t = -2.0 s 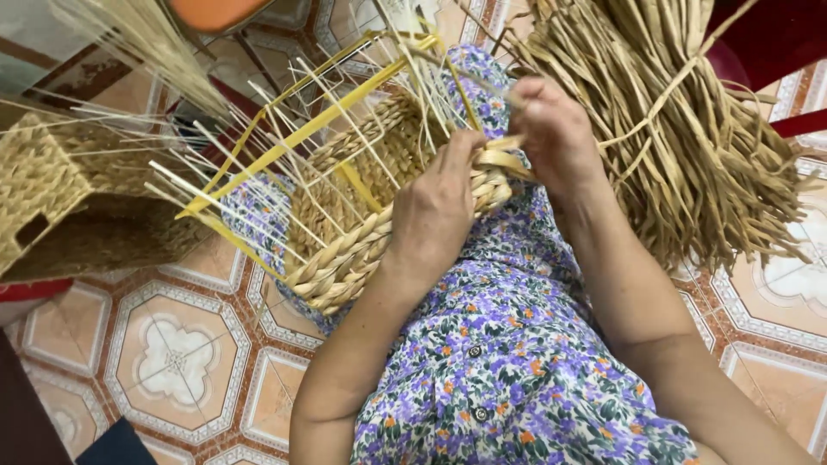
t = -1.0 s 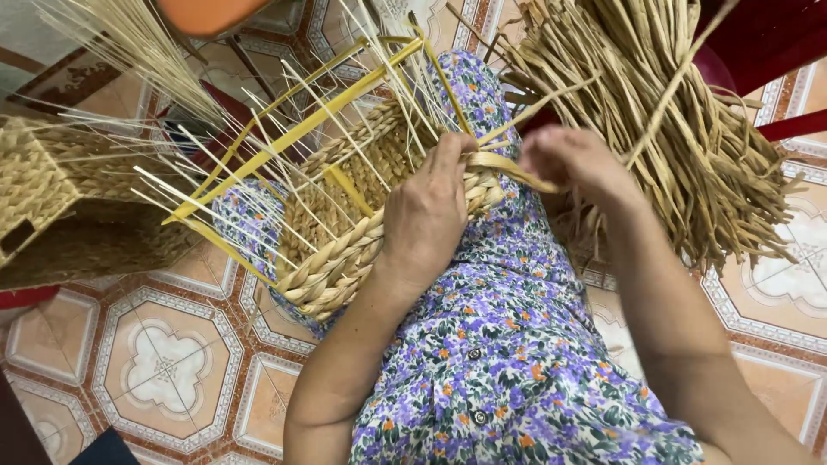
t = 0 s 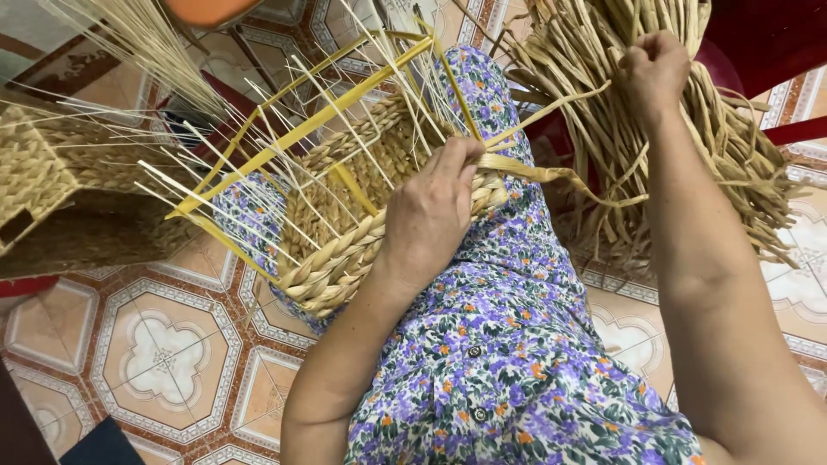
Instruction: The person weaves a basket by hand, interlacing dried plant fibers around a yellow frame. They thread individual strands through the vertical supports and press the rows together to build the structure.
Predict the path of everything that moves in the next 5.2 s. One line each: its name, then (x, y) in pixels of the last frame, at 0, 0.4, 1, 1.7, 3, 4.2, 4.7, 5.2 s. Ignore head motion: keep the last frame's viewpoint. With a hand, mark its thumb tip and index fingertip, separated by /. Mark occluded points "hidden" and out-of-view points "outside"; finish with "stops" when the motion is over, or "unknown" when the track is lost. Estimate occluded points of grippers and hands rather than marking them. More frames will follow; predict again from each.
dried plant fiber strand: hidden (630, 80) (693, 127) (545, 198) (711, 128) (534, 172) (533, 170) (529, 65)
left hand: (473, 166)/(474, 151) (478, 168)/(474, 156) (471, 163)/(467, 145) (475, 178)/(485, 143) (463, 153)/(454, 162) (455, 140)/(465, 166) (463, 149)/(471, 166) (491, 149)/(465, 158)
right hand: (634, 52)/(632, 50) (603, 71)/(612, 72) (702, 34)/(688, 32) (544, 203)/(527, 183) (563, 118)/(563, 97) (482, 144)/(477, 137) (518, 186)/(519, 164) (475, 135)/(473, 124)

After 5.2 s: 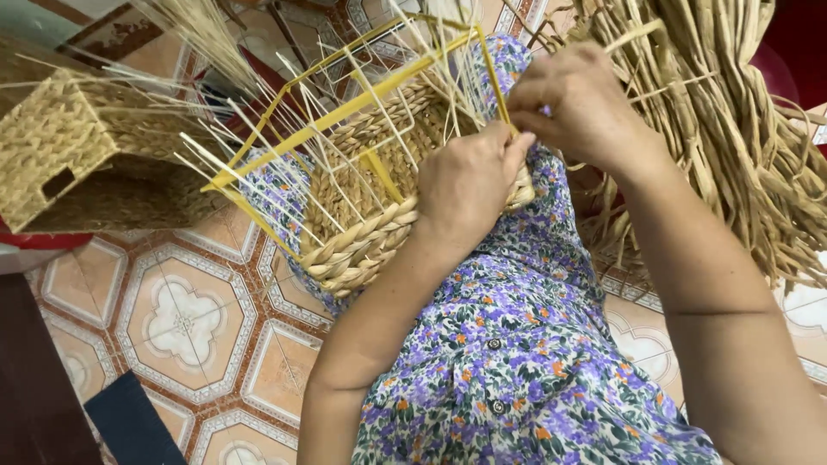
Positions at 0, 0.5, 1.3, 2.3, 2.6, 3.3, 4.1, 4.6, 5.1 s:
dried plant fiber strand: (581, 58) (436, 87) (440, 109) (413, 110) (398, 112) (442, 156) (450, 155) (479, 240) (418, 245)
left hand: (533, 141)/(504, 149) (271, 151)/(280, 187) (298, 233)/(277, 218) (305, 233)/(302, 230) (309, 221)/(312, 220) (294, 222)/(296, 218) (315, 221)/(311, 219) (320, 212)/(327, 209) (324, 213)/(328, 208)
right hand: (515, 127)/(514, 117) (538, 72)/(540, 46) (555, 129)/(575, 93) (310, 228)/(306, 221) (311, 263)/(309, 251) (337, 280)/(354, 256) (338, 225)/(344, 215) (353, 219)/(345, 235) (365, 214)/(370, 196)

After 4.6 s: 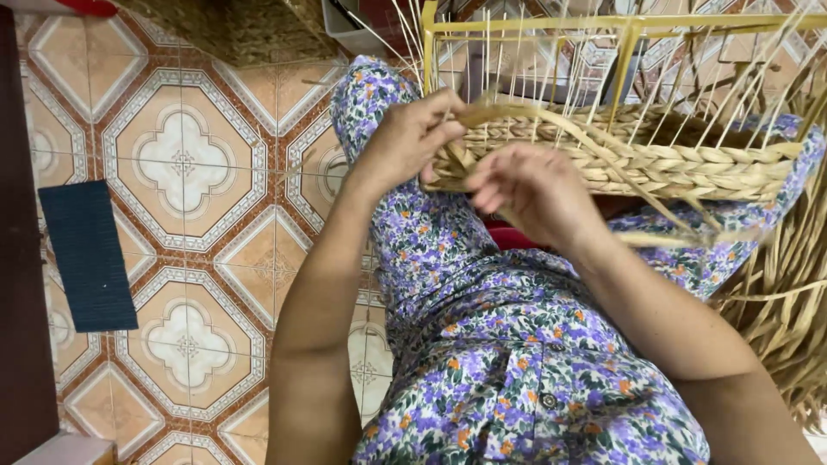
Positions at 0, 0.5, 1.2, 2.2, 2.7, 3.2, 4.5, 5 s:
dried plant fiber strand: (620, 238) (542, 210) (679, 169) (694, 193) (647, 181) (654, 177) (604, 237) (648, 198)
left hand: (458, 124)/(463, 125) (468, 127)/(475, 124) (481, 137)/(481, 136) (488, 121)/(494, 122) (486, 120)/(480, 99) (510, 142)/(504, 146) (498, 115)/(505, 111) (510, 128)/(513, 118)
right hand: (510, 148)/(490, 159) (508, 151)/(527, 136) (531, 149)/(538, 140) (582, 154)/(596, 142) (487, 202)/(518, 164) (573, 129)/(573, 119) (568, 159)/(579, 148) (565, 180)/(568, 172)

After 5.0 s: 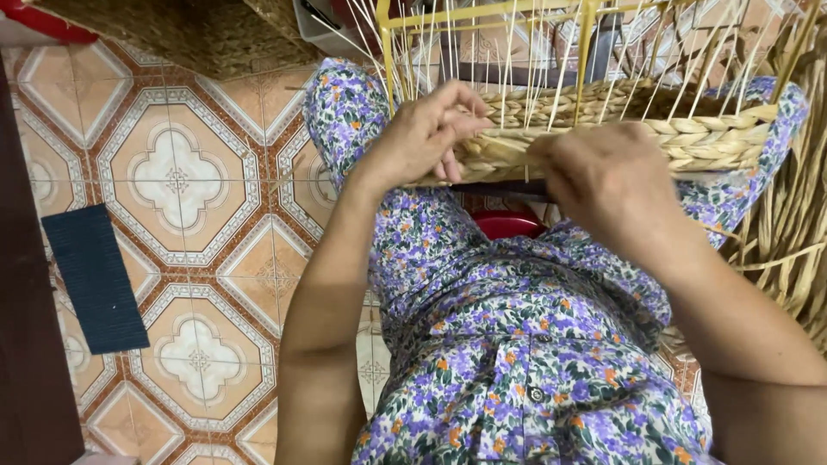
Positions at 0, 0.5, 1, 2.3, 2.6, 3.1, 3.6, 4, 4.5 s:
dried plant fiber strand: (620, 181) (642, 126) (692, 162) (720, 128) (695, 121) (573, 175) (611, 201) (544, 175) (645, 53)
left hand: (477, 123)/(480, 112) (476, 131)/(475, 126) (497, 126)/(506, 123) (511, 120)/(499, 124) (494, 137)/(502, 124) (508, 128)/(521, 126) (505, 102)/(507, 95) (518, 110)/(511, 103) (525, 127)/(523, 120)
right hand: (535, 170)/(539, 162) (517, 117)/(513, 96) (548, 128)/(549, 100) (559, 124)/(566, 111) (528, 103)/(525, 104) (552, 133)/(551, 125) (582, 143)/(593, 134) (554, 183)/(568, 178) (562, 111)/(566, 95)

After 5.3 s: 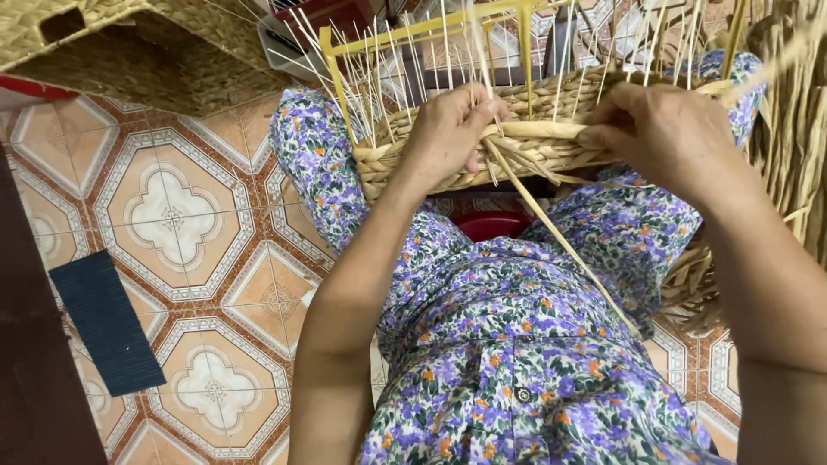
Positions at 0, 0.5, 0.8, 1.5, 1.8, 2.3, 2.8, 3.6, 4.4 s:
dried plant fiber strand: (646, 119) (675, 128) (701, 114) (689, 112) (694, 125) (688, 155) (673, 170) stops
left hand: (492, 107)/(499, 118) (499, 107)/(499, 97) (517, 132)/(522, 128) (501, 116)/(487, 123) (510, 117)/(502, 134) (512, 129)/(512, 134) (397, 115)/(397, 99) (335, 148)/(343, 138) (328, 145)/(330, 132)
right hand: (589, 135)/(604, 121) (516, 180)/(541, 144) (551, 134)/(562, 131) (507, 100)/(511, 91) (536, 99)/(532, 65) (546, 124)/(550, 119) (583, 112)/(577, 102) (709, 113)/(716, 123) (796, 172)/(821, 171)

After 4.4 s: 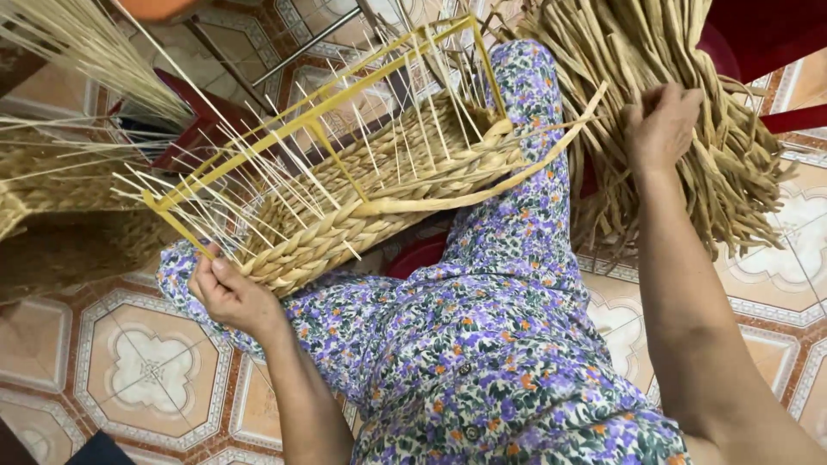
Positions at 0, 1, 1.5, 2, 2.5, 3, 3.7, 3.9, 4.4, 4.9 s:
dried plant fiber strand: (510, 183) (510, 183) (510, 183) (502, 176) (498, 181) (502, 182) (435, 141) (388, 113) (373, 108) (467, 147)
dried plant fiber strand: hidden hidden (523, 199) (509, 144) (512, 132) (515, 127) (450, 166) (501, 207) (442, 208) (471, 218)
left hand: (213, 263)/(213, 249) (257, 262)/(241, 254) (363, 238)/(367, 224) (351, 187)/(356, 194) (345, 191)/(355, 201) (350, 189)/(361, 192) (368, 185)/(372, 180) (357, 185)/(354, 178) (362, 175)/(363, 174) (367, 171)/(377, 165)

